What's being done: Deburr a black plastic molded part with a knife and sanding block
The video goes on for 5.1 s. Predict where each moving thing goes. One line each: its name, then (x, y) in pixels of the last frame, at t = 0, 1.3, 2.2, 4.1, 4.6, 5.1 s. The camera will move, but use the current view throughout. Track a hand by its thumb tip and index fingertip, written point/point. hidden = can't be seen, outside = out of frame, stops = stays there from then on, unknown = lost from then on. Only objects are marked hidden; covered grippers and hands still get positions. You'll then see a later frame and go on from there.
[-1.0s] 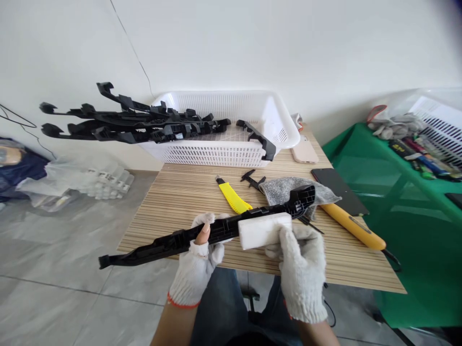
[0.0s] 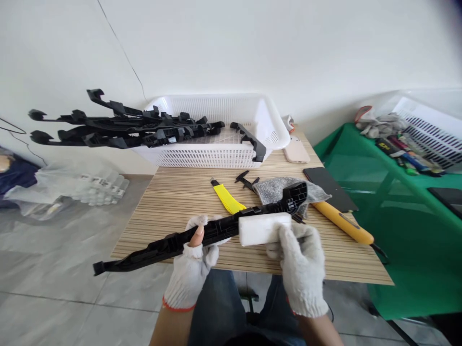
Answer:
white and grey-green sanding block: (264, 230) (291, 252) (284, 221) hidden (282, 228) (278, 234)
right hand: (281, 224)/(289, 236) (311, 241)/(295, 233) (290, 215)/(292, 220) unknown

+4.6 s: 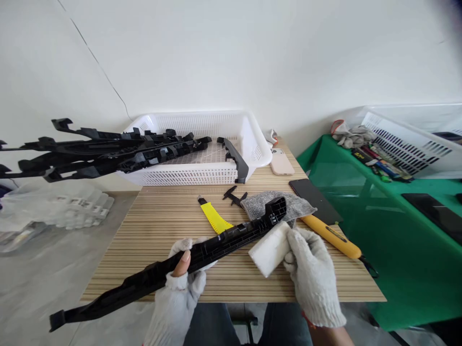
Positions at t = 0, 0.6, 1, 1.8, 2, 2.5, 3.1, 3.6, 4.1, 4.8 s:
white and grey-green sanding block: (272, 249) (268, 256) (271, 247) (249, 251) (259, 267) (231, 273) (228, 266) (232, 263) (226, 267) (271, 248)
left hand: (193, 248)/(182, 242) (191, 246)/(185, 242) (193, 247)/(186, 243) (195, 248)/(189, 247) (198, 249)/(192, 248) (197, 248)/(190, 246) (196, 249)/(192, 246) (190, 250)/(187, 245) (196, 252)/(193, 248) (192, 251)/(192, 246)
right hand: (287, 227)/(291, 236) (286, 229)/(290, 238) (292, 227)/(295, 238) (271, 238)/(277, 250) (273, 238)/(277, 253) (237, 265)/(246, 246) (244, 245)/(244, 260) (245, 244)/(246, 261) (239, 245)/(247, 269) (286, 231)/(280, 240)

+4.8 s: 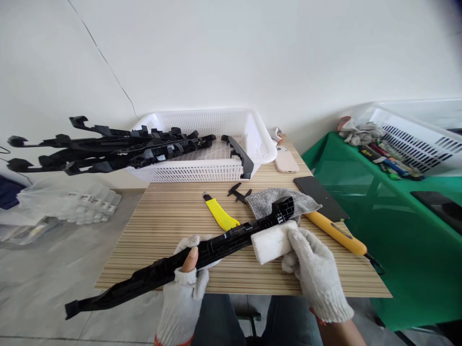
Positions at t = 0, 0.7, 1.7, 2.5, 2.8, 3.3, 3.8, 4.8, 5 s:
white and grey-green sanding block: (275, 242) (243, 250) (290, 239) (241, 250) (260, 252) (290, 236) (239, 248) (292, 237) (274, 243)
right hand: (290, 226)/(284, 235) (259, 235)/(264, 257) (304, 223)/(299, 233) (257, 232)/(262, 256) (273, 229)/(274, 245) (305, 220)/(301, 234) (253, 231)/(258, 256) (304, 222)/(303, 234) (288, 225)/(283, 234)

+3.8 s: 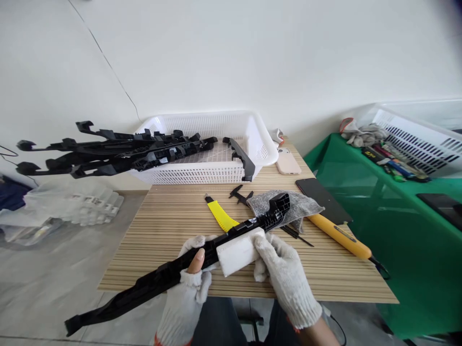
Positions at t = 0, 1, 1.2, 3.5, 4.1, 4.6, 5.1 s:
long black plastic molded part: (207, 254) (211, 257) (211, 255) hidden (209, 259) (203, 260) (197, 255)
white and grey-green sanding block: (241, 251) (291, 241) (275, 247) (235, 260) (288, 240) (232, 266) (280, 257)
right hand: (255, 234)/(260, 259) (307, 225)/(306, 236) (291, 227)/(286, 237) (248, 240)/(255, 264) (306, 226)/(300, 235) (246, 247)/(250, 266) (332, 260)/(306, 257)

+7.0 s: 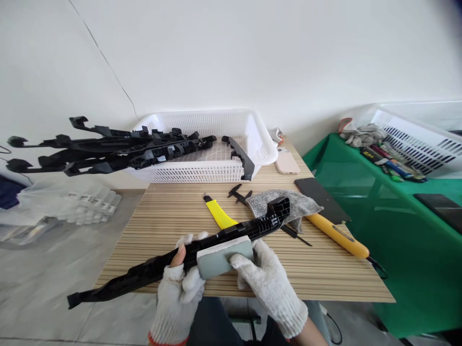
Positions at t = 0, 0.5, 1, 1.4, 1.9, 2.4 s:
long black plastic molded part: (196, 251) (193, 248) (200, 253) (203, 256) (203, 259) (206, 261)
white and grey-green sanding block: (224, 258) (279, 238) (248, 260) stops
smartphone in pale pink case: (287, 162) (287, 162) (287, 162) (284, 159) (285, 158) (292, 153)
left hand: (185, 244)/(189, 242) (176, 253)/(178, 239) (176, 254)/(177, 247) (174, 252)/(177, 247) (173, 253)/(178, 249) (174, 255)/(177, 251)
right hand: (229, 255)/(235, 255) (287, 236)/(291, 247) (284, 164)/(302, 156) (274, 168)/(295, 166) (277, 165)/(285, 162) (298, 157)/(301, 163)

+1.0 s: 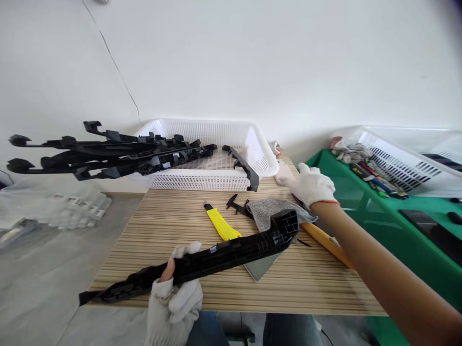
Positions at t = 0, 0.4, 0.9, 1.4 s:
long black plastic molded part: (204, 263) (207, 266) (207, 269) (210, 272)
smartphone in pale pink case: (284, 174) (283, 171) (284, 170) (291, 166)
right hand: (283, 176)/(300, 169) (273, 179)/(292, 178) (276, 176)/(283, 174) (296, 169)/(299, 176)

